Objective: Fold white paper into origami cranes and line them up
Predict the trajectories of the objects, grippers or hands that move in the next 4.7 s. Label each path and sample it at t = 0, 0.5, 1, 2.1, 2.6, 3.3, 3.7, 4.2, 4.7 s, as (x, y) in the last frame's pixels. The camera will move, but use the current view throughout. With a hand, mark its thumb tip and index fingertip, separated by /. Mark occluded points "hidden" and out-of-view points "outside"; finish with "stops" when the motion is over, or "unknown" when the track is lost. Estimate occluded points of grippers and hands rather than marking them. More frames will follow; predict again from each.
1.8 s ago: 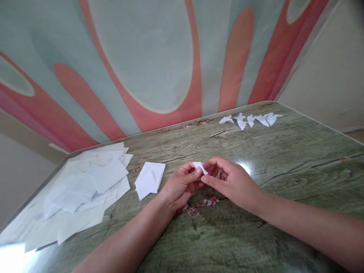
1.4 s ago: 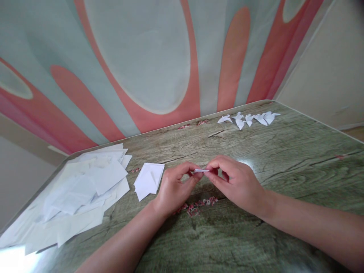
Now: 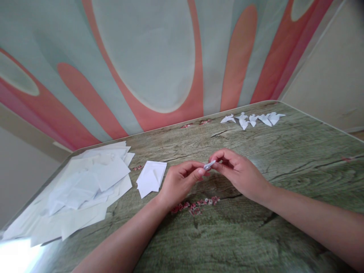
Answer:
small folded white paper: (209, 165) (207, 169) (205, 171) (207, 172) (207, 173) (208, 175) (206, 172) (207, 173) (207, 176)
left hand: (204, 170)/(208, 170) (205, 172)/(209, 169) (205, 172)/(203, 171) (206, 176)/(203, 171) (207, 176)/(208, 171) (208, 178)/(207, 176) (205, 172)/(205, 173) stops
right hand: (212, 164)/(211, 165) (211, 168)/(210, 168) (209, 171)/(210, 169) (210, 169)/(210, 167) (209, 170)/(209, 168) (209, 171)/(209, 172) (207, 172)/(206, 173) (207, 173)/(209, 176) (207, 173)/(207, 177)

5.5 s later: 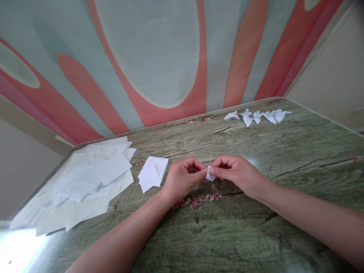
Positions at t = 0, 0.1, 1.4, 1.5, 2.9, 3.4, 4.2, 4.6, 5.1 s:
left hand: (208, 172)/(205, 173) (208, 171)/(205, 173) (211, 174)/(210, 178) (215, 176)/(214, 175) (206, 165)/(207, 169) (209, 168)/(212, 169) (206, 167)/(205, 166) (205, 166)/(205, 167) (204, 164)/(203, 165)
right hand: (209, 170)/(211, 174) (209, 170)/(211, 174) (210, 167)/(210, 171) (212, 166)/(212, 169) (211, 166)/(210, 165) (211, 166)/(210, 169) (209, 169)/(206, 165) (208, 170)/(208, 168) (207, 169)/(208, 168)

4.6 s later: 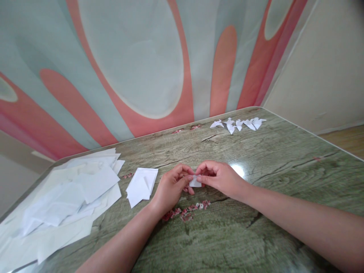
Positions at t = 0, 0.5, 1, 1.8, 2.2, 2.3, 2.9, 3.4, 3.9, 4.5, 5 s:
small folded white paper: (195, 180) (193, 180) (195, 182) (197, 185) (198, 185) (198, 185) (197, 185) (198, 185) (197, 183) (197, 183) (127, 181)
left hand: (194, 176)/(194, 176) (193, 173)/(192, 174) (196, 175)/(194, 176) (198, 178)/(197, 184) (197, 177)/(196, 181) (198, 177)/(197, 181) (197, 177)/(195, 180) (197, 177)/(195, 180) (195, 177)/(194, 171) (194, 177)/(196, 182) (134, 174)/(132, 179)
right hand: (197, 179)/(197, 177) (195, 178)/(197, 176) (197, 178)/(200, 180) (197, 180)/(201, 183) (196, 178)/(201, 182) (196, 178)/(202, 182) (198, 177)/(199, 180) (197, 178)/(201, 180) (197, 178)/(196, 176) (198, 176)/(198, 177) (228, 121)/(228, 116)

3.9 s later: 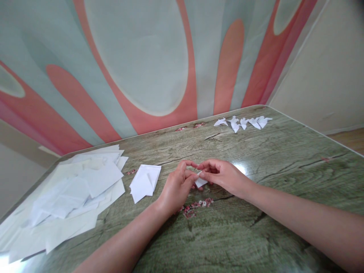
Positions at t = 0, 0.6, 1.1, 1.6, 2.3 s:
small folded white paper: (201, 180) (200, 180) (131, 176) (131, 179) (131, 183)
white origami crane: (221, 122) (221, 122) (221, 122) (215, 125) (180, 171)
left hand: (198, 175)/(198, 168) (197, 174)/(199, 179) (137, 170)/(136, 175) (146, 171)/(148, 167) (186, 168)/(187, 168)
right hand: (200, 175)/(199, 173) (201, 174)/(201, 175) (233, 119)/(232, 114) (220, 122)/(220, 125) (187, 162)/(187, 161)

